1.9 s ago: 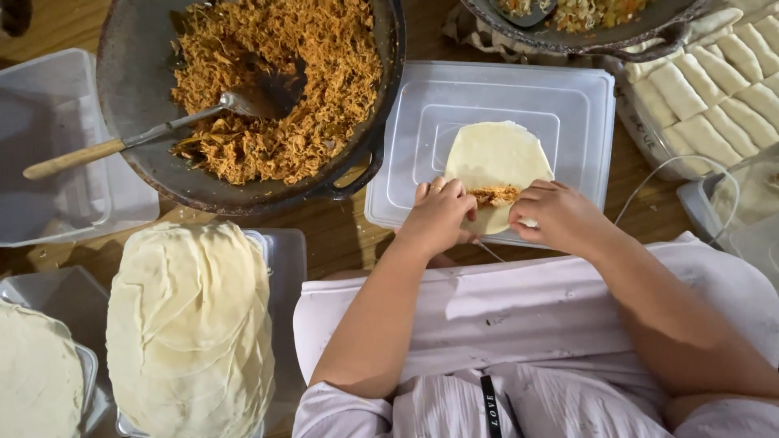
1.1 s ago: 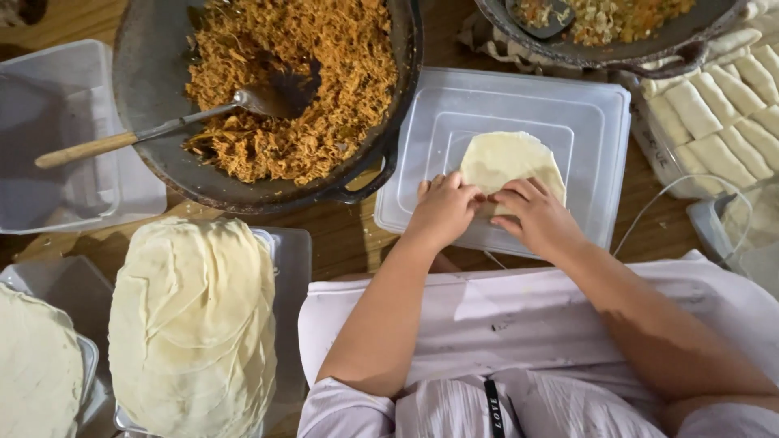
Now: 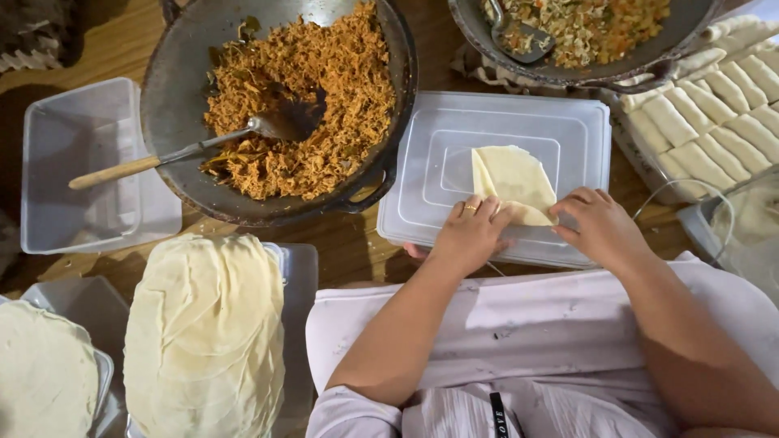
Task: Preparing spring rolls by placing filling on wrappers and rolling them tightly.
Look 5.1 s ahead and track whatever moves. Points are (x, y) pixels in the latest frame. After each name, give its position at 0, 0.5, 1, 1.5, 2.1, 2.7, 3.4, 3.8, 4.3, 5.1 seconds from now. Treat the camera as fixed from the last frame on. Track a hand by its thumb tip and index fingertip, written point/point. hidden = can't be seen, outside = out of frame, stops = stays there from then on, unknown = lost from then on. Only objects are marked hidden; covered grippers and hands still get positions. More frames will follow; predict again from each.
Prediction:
pale spring roll wrapper: (511, 186) (507, 180) (498, 186) (501, 184) (502, 186) (501, 183) (499, 172) (497, 169) (497, 181) (440, 168)
left hand: (509, 242)/(507, 208) (524, 245)/(514, 203) (502, 238)/(497, 209) (511, 252)/(515, 218) (505, 245)/(499, 204) (493, 224)/(489, 216) (489, 208)/(483, 189) (484, 179)/(485, 174) (485, 202)/(481, 187) (464, 190)/(466, 183)
right hand: (558, 231)/(554, 214) (531, 217)/(530, 213) (516, 232)/(514, 220) (522, 184)/(533, 182) (528, 193)/(530, 183) (504, 232)/(507, 207) (509, 206)/(506, 196) (519, 178)/(505, 171) (515, 201)/(509, 185) (297, 87)/(294, 96)

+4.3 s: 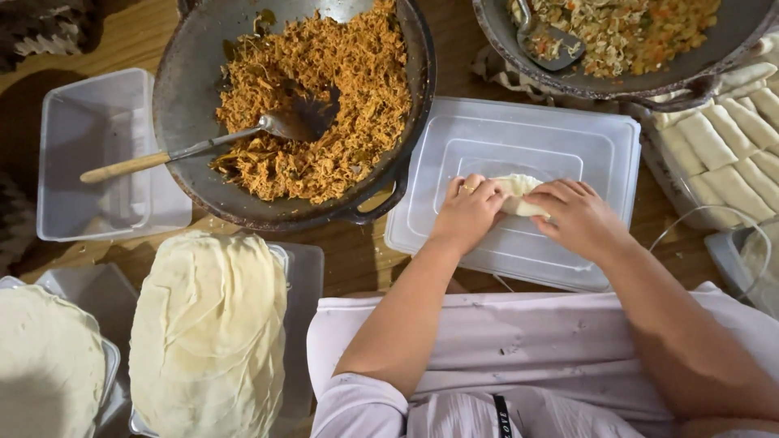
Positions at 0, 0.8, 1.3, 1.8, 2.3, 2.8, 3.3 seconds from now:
pale spring roll wrapper: (519, 196) (460, 179) (521, 185) (534, 188) (520, 184) (711, 101) outside
left hand: (504, 217)/(501, 201) (483, 205)/(486, 196) (502, 200)/(507, 176) (517, 206)/(538, 178) (469, 166)/(526, 164) (545, 185)/(555, 175) (519, 163)/(527, 155)
right hand: (537, 218)/(530, 201) (313, 96)/(310, 103) (531, 201)/(525, 181) (546, 181)/(551, 155) (513, 231)/(536, 158) (744, 90)/(724, 87) outside

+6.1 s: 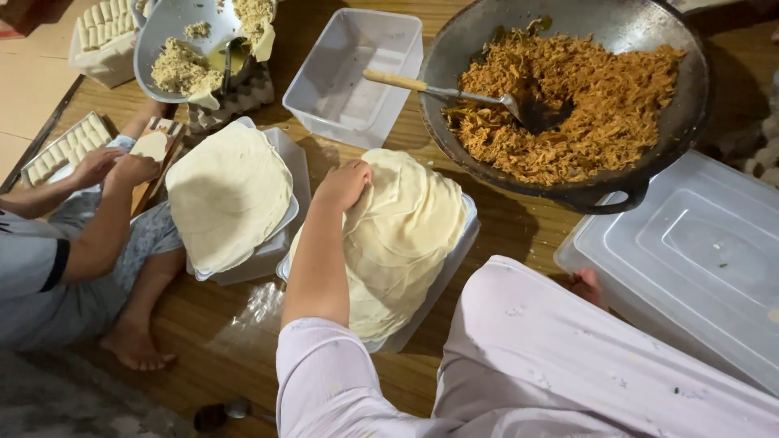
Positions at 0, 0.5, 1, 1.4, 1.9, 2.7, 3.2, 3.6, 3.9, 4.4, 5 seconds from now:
pale spring roll wrapper: (387, 201) (368, 206) (330, 262) (513, 301) outside (752, 290) (749, 287) outside (753, 308) (729, 286) (708, 293)
left hand: (367, 179)/(367, 182) (347, 192)/(346, 191) (311, 224)/(308, 228) (546, 269)/(548, 279) outside (732, 312)/(721, 309) (739, 308)/(736, 308) outside/(777, 271) outside (720, 296)/(707, 297) (695, 293)/(687, 274)

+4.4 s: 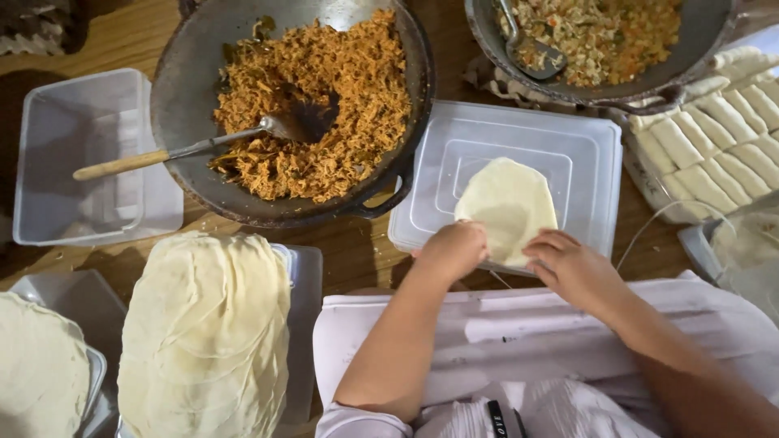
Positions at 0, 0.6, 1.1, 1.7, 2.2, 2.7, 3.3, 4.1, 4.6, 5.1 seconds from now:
portion of orange shredded filling: hidden hidden hidden hidden (371, 140) (399, 127) (498, 220) (495, 232) (490, 227) (498, 233)
left hand: (483, 248)/(477, 251) (464, 259)/(454, 241) (461, 257)/(459, 231) (461, 257)/(455, 242) (460, 257)/(457, 238) (459, 243)/(451, 223) (491, 233)/(489, 213) (485, 232)/(476, 222) (489, 231)/(479, 222) (474, 226)/(469, 225)
right hand: (537, 269)/(530, 255) (377, 93)/(376, 85) (348, 81)/(346, 66) (351, 138)/(344, 115) (358, 155)/(355, 143) (376, 145)/(369, 134) (510, 233)/(510, 212) (519, 229)/(518, 223) (505, 229)/(506, 224) (512, 219)/(508, 210)

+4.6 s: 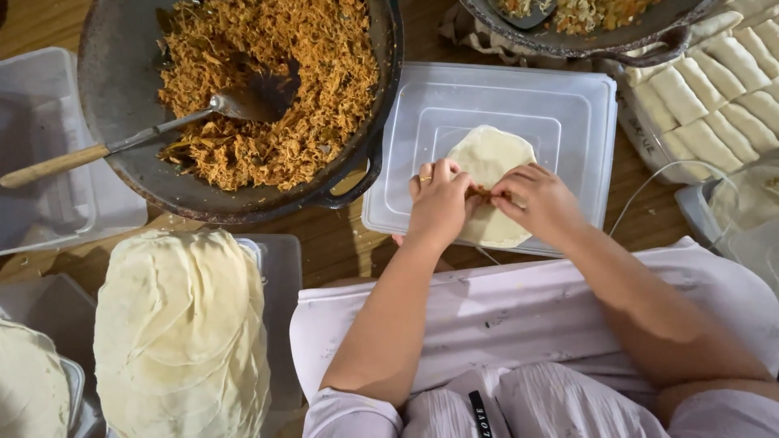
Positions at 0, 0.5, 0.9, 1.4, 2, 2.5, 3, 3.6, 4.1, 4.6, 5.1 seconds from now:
portion of orange shredded filling: (482, 193) (490, 200) (490, 200) (490, 200) (490, 200) (491, 208) (480, 210) (480, 205) (486, 200) hidden hidden
small pinch of orange shredded filling: hidden hidden (325, 104) (324, 107) (482, 181) (491, 204) hidden hidden hidden hidden hidden
left hand: (479, 202)/(468, 192) (463, 198)/(457, 197) (451, 202)/(440, 195) (451, 199)/(443, 192) (470, 199)/(465, 195) (479, 209)/(476, 203) (462, 218)/(454, 201) (460, 241)/(451, 237) (458, 206)/(452, 206) (458, 197)/(458, 198) (437, 217)/(435, 216)
right hand: (496, 199)/(497, 193) (503, 188)/(499, 178) (336, 119)/(334, 113) (329, 114)/(326, 104) (491, 181)/(488, 174) (510, 204)/(498, 200) (487, 227)/(484, 195) (499, 248)/(502, 239) (517, 215)/(517, 211) (475, 222)/(475, 201) (469, 220)/(460, 210)

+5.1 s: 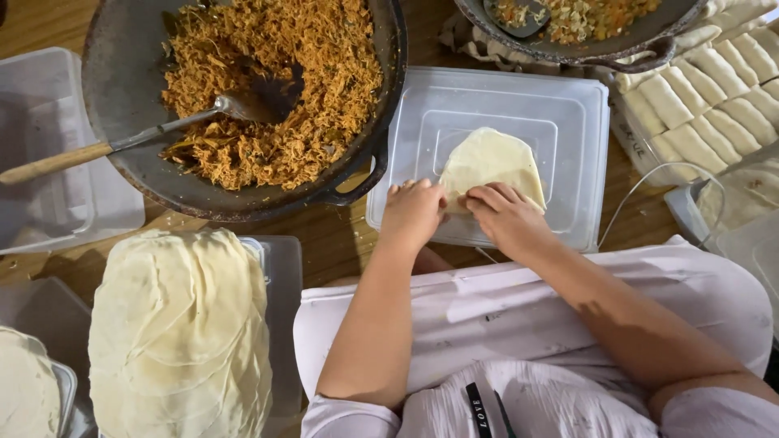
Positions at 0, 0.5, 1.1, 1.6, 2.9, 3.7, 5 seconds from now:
pale spring roll wrapper: (492, 170) (500, 173) (499, 168) (494, 170) (501, 152) (498, 169) (499, 154)
left hand: (443, 211)/(441, 210) (484, 226)/(486, 205) (495, 224)/(495, 185) (490, 230)/(493, 193) (487, 164)/(483, 155) (483, 185)/(484, 164) (449, 131)/(514, 126)
right hand: (476, 214)/(466, 203) (544, 224)/(541, 202) (515, 208)/(511, 207) (514, 210)/(507, 194) (532, 165)/(524, 158) (513, 188)/(510, 165) (501, 209)/(504, 140)

